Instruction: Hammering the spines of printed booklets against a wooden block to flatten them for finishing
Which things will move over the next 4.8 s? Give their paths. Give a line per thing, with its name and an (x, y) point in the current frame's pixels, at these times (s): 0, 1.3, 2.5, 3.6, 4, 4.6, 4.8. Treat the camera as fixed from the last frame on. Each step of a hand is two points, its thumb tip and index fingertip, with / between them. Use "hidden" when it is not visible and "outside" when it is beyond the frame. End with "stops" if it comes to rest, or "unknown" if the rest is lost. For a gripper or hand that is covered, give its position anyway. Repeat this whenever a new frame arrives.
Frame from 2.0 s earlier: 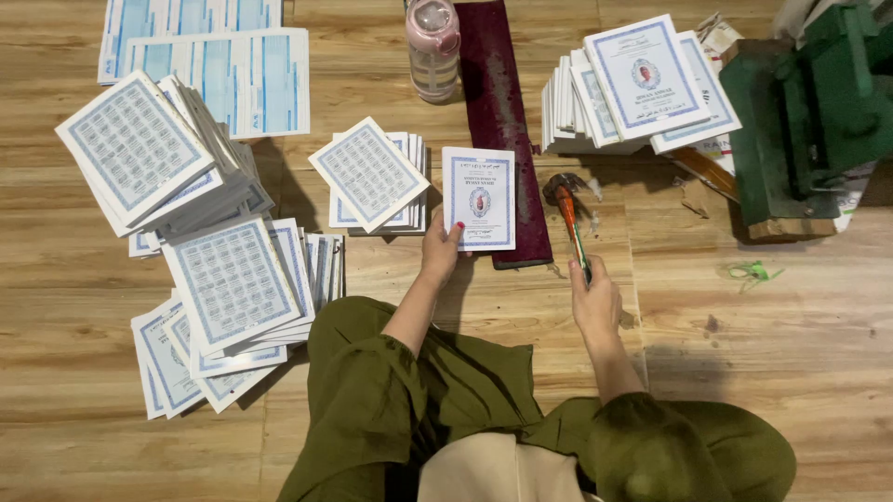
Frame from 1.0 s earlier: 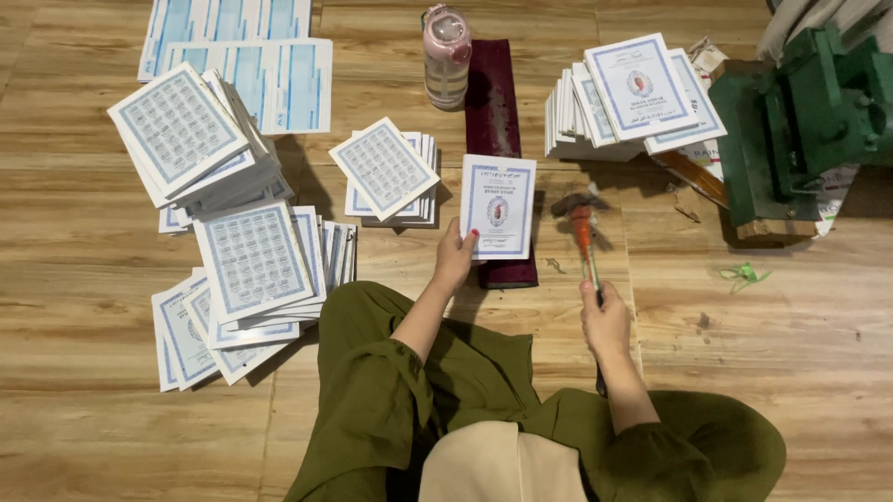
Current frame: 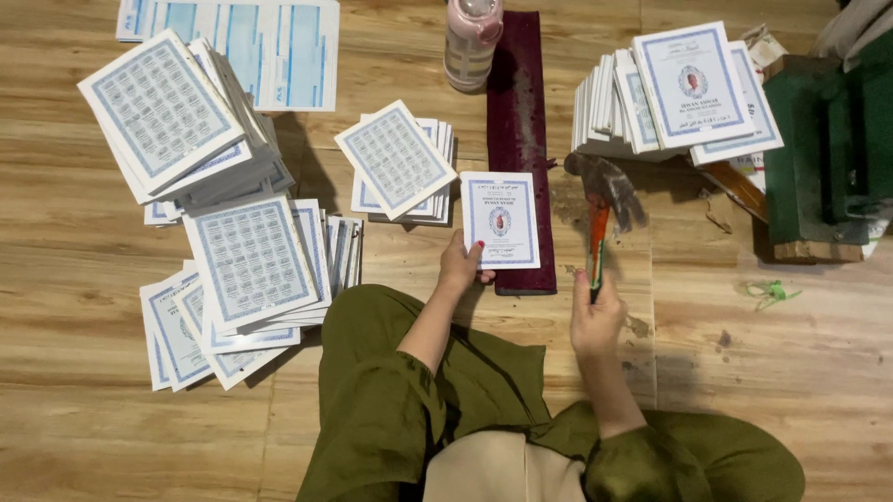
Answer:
claw hammer with orange and green handle: (597, 234) (553, 233) (557, 261) (557, 268) (561, 252) (597, 235) (560, 240)
right hand: (576, 275)/(576, 296) (555, 266)/(563, 285) (556, 306)/(562, 319) (559, 305)/(564, 325) (562, 293)/(564, 310) (584, 276)/(572, 298) (564, 285)/(560, 309)

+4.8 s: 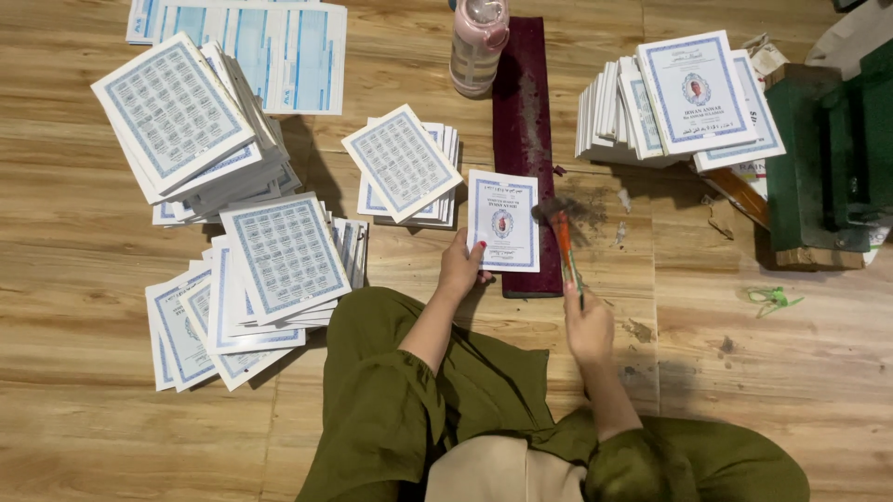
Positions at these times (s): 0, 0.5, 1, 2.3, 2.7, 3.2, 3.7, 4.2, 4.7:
claw hammer with orange and green handle: (565, 245) (580, 218) (597, 208) (572, 267) (577, 269) (590, 258) (559, 258) (582, 228) (638, 241)
white booklet with blue border: (502, 222) (504, 226) (505, 226) (508, 210) (507, 204) (508, 206) (505, 211) (505, 223) (533, 215)
left hand: (482, 242)/(479, 234) (484, 246)/(481, 239) (485, 246)/(481, 238) (489, 233)/(486, 224) (495, 224)/(485, 216) (489, 227)/(485, 219) (491, 233)/(486, 226) (485, 243)/(481, 237) (491, 235)/(493, 221)
right hand: (570, 290)/(566, 315) (579, 257)/(574, 280) (592, 248)/(573, 271) (577, 314)/(575, 328) (590, 311)/(586, 334) (592, 303)/(579, 322) (568, 299)/(567, 319) (591, 262)/(581, 288) (636, 274)/(608, 293)

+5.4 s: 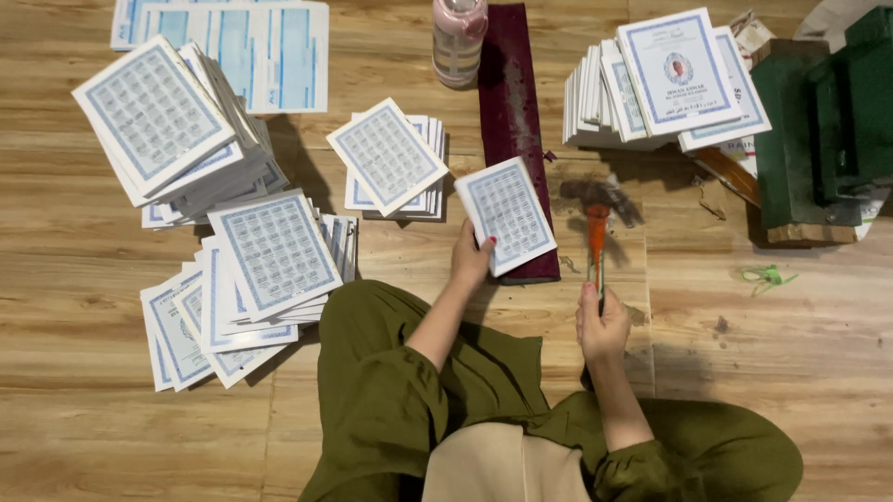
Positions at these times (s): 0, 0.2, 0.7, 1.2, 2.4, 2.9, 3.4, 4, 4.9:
claw hammer with orange and green handle: (596, 247) (572, 255) (568, 251) (585, 244) (586, 224) (554, 228) (558, 210) (586, 255) (561, 263)
white booklet with blue border: (505, 216) (498, 215) (498, 215) (497, 217) (502, 227) (504, 228) (508, 214) (499, 193) (288, 240)
left hand: (496, 239)/(478, 218) (503, 240)/(474, 224) (491, 243)/(467, 215) (491, 244)/(465, 216) (494, 254)/(470, 224) (496, 255)/(471, 225) (496, 242)/(474, 217) (489, 221)/(470, 196) (359, 177)/(322, 165)
right hand: (589, 284)/(578, 308) (569, 290)/(572, 313) (569, 295)/(571, 317) (586, 285)/(577, 308) (580, 266)/(571, 286) (562, 258)/(566, 287) (568, 248)/(570, 275) (581, 294)/(574, 317) (571, 303)/(562, 325)

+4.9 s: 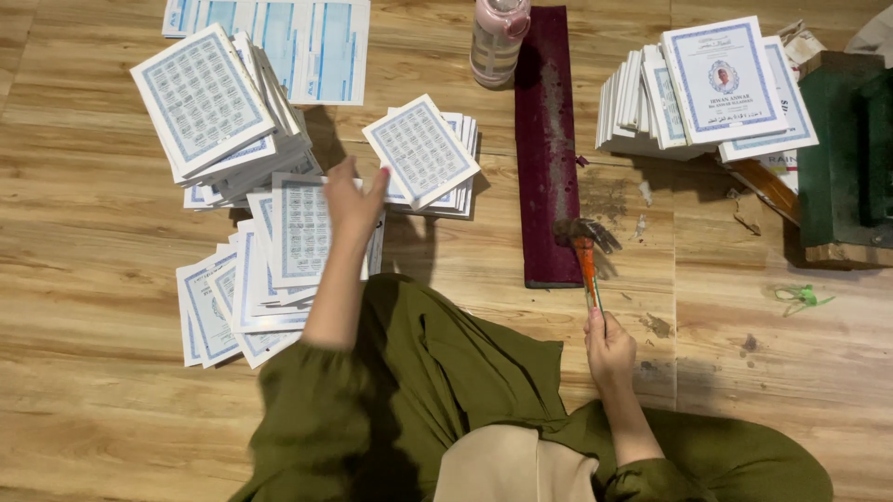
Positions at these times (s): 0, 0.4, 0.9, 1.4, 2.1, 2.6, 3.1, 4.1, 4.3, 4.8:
claw hammer with orange and green handle: (587, 271) (583, 269) (591, 269) (582, 275) (607, 268) (598, 263) (584, 238) (585, 233) (612, 215) (620, 217)
white booklet with blue border: (420, 151) (426, 144) (514, 217) (523, 200) (528, 208) stops
left hand: (392, 173)/(357, 160) (406, 153)/(382, 135) (521, 215)/(495, 208) (516, 234)/(504, 225) (511, 240)/(505, 228) stops
right hand: (595, 311)/(584, 332) (591, 310)/(584, 332) (594, 314)/(586, 336) (588, 315)/(584, 341) (610, 310)/(600, 329) (595, 306)/(595, 315) (593, 275)/(593, 301) (590, 269)/(595, 294) (612, 251)/(604, 275) (612, 253)/(596, 277)

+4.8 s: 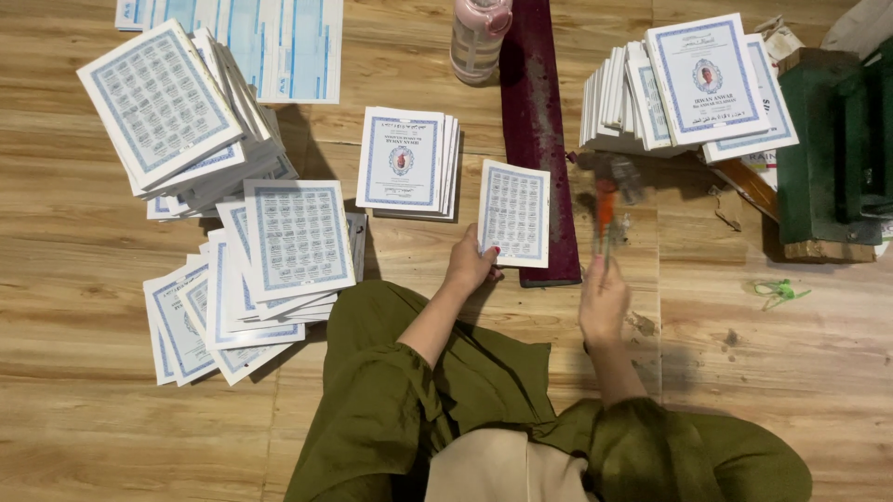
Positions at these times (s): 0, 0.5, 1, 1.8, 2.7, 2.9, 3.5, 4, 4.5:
claw hammer with orange and green handle: (604, 218) (573, 216) (595, 204) (570, 268) (545, 259) (571, 260) (608, 269) (572, 269) (566, 251)
white booklet with blue border: (513, 213) (515, 216) (517, 218) (504, 201) (491, 197) (494, 196) (517, 223) (511, 206) (500, 210)
left hand: (497, 246)/(491, 234) (497, 250)/(491, 234) (504, 253)/(493, 238) (489, 235)/(481, 220) (481, 232)/(466, 218) (483, 231)/(470, 215) (483, 217)/(458, 196) (476, 206)/(480, 201) (488, 235)/(473, 224)
right hand: (596, 254)/(580, 278) (581, 252)/(575, 282) (601, 244)/(590, 272) (583, 305)/(590, 324) (559, 298)/(560, 319) (572, 302)/(566, 324) (608, 311)/(585, 329) (580, 310)/(564, 333) (562, 297)/(562, 316)

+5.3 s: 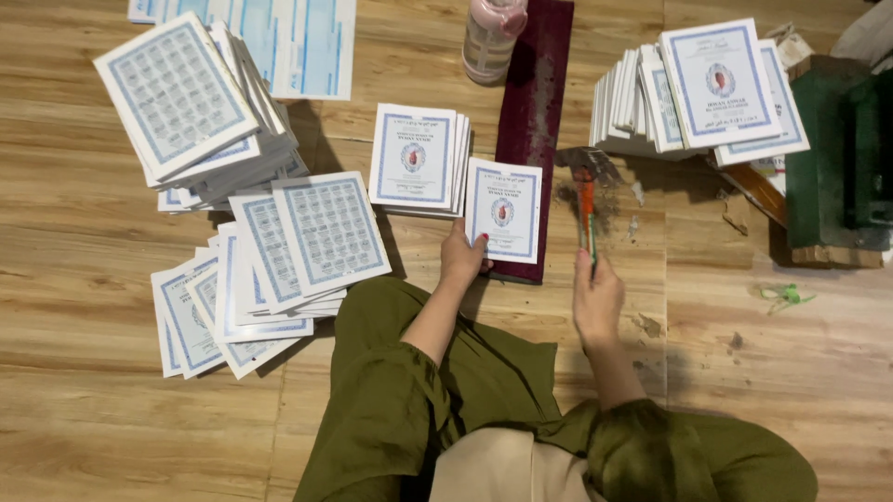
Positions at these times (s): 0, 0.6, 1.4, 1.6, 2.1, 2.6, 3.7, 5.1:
claw hammer with orange and green handle: (586, 212) (571, 240) (580, 255) (594, 243) (598, 231) (589, 245) (607, 273) (571, 275)
white booklet with blue border: (504, 211) (509, 212) (514, 207) (513, 208) (512, 207) (514, 207) (514, 201) (290, 241)
left hand: (495, 238)/(478, 224) (500, 240)/(480, 222) (499, 236)/(490, 223) (498, 236)/(489, 223) (495, 236)/(487, 222) (498, 235)/(489, 223) (496, 230)/(489, 217) (388, 202)/(360, 168)
right hand: (576, 259)/(574, 272) (570, 286)/(569, 311) (575, 298)/(579, 316) (593, 286)/(592, 305) (590, 277)/(580, 296) (582, 286)/(576, 303) (610, 313)/(609, 333) (575, 311)/(581, 327)

